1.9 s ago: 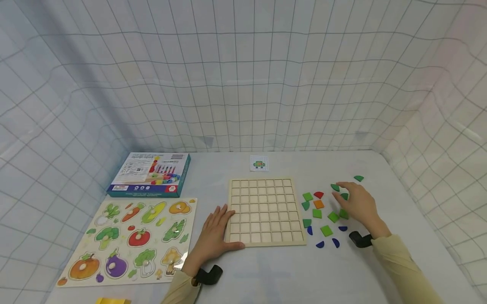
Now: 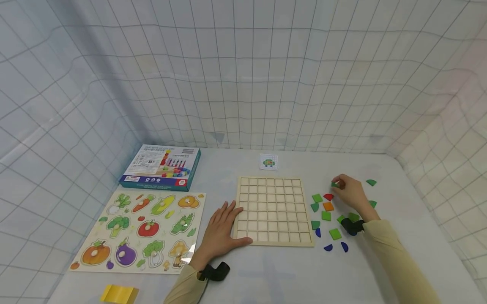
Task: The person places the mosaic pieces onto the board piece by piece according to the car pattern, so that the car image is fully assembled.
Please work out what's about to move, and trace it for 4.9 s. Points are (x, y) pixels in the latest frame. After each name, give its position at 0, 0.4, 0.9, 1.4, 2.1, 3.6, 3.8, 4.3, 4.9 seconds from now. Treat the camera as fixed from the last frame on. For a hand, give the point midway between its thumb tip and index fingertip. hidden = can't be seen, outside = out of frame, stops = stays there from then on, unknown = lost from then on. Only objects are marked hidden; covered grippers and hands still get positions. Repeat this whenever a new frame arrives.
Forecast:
dark green quarter-circle piece: (335, 184) (296, 192) (267, 195) (262, 198) stops
right hand: (324, 187) (288, 192) (261, 194) (256, 196) (255, 196) (298, 195) (306, 195) (309, 196) (309, 199)

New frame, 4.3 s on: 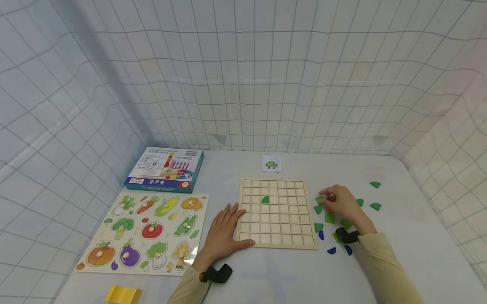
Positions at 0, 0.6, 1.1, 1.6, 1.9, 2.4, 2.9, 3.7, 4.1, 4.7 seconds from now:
light green square piece: (320, 200) (321, 200) (322, 200) (323, 201) (323, 201) (319, 199) (296, 198) (274, 199) stops
right hand: (312, 198) (312, 200) (314, 201) (314, 202) (314, 202) (308, 200) (286, 200) (267, 200) stops

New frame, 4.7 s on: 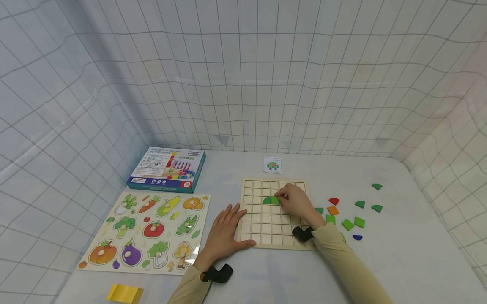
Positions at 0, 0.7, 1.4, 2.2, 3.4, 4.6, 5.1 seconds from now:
dark green quarter-circle piece: (360, 203) (360, 203) (360, 203) (360, 203) (357, 204) (349, 204) (311, 200)
right hand: (268, 197) (269, 198) (274, 203) (339, 201) (350, 207) (338, 204) (303, 201)

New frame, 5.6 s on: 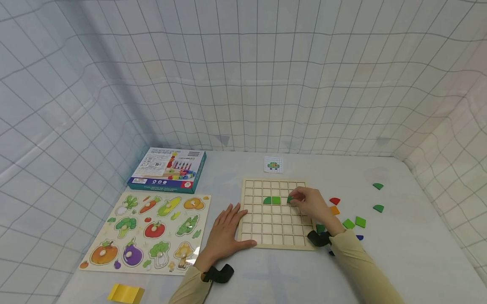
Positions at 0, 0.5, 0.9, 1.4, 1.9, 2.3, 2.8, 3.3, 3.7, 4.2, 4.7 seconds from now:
right hand: (283, 199) (277, 200) (277, 200) (277, 200) (279, 201) (294, 202) (321, 205) (313, 211) (312, 211) (316, 213) (310, 209)

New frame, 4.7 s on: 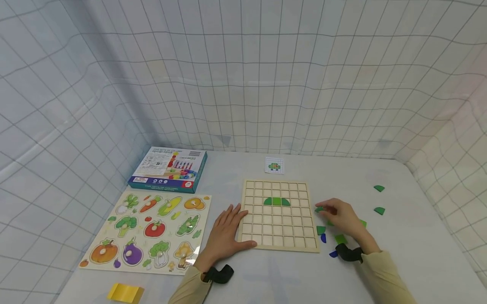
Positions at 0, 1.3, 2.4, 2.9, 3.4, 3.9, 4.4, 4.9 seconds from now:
dark green quarter-circle piece: (319, 209) (273, 212) (258, 210) stops
right hand: (310, 210) (266, 213) (252, 209) (251, 208) (252, 208) (255, 207) (282, 204) (317, 216)

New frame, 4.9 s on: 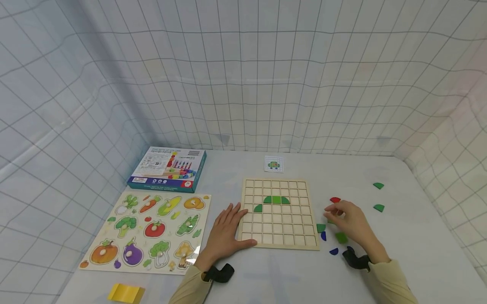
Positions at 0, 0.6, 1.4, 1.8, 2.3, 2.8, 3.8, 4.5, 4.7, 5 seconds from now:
light green square piece: (332, 220) (333, 219) (333, 220) (333, 221) (328, 214) (304, 210) (267, 208) stops
right hand: (317, 214) (322, 220) (323, 221) (322, 222) (316, 217) (295, 212) (261, 207) stops

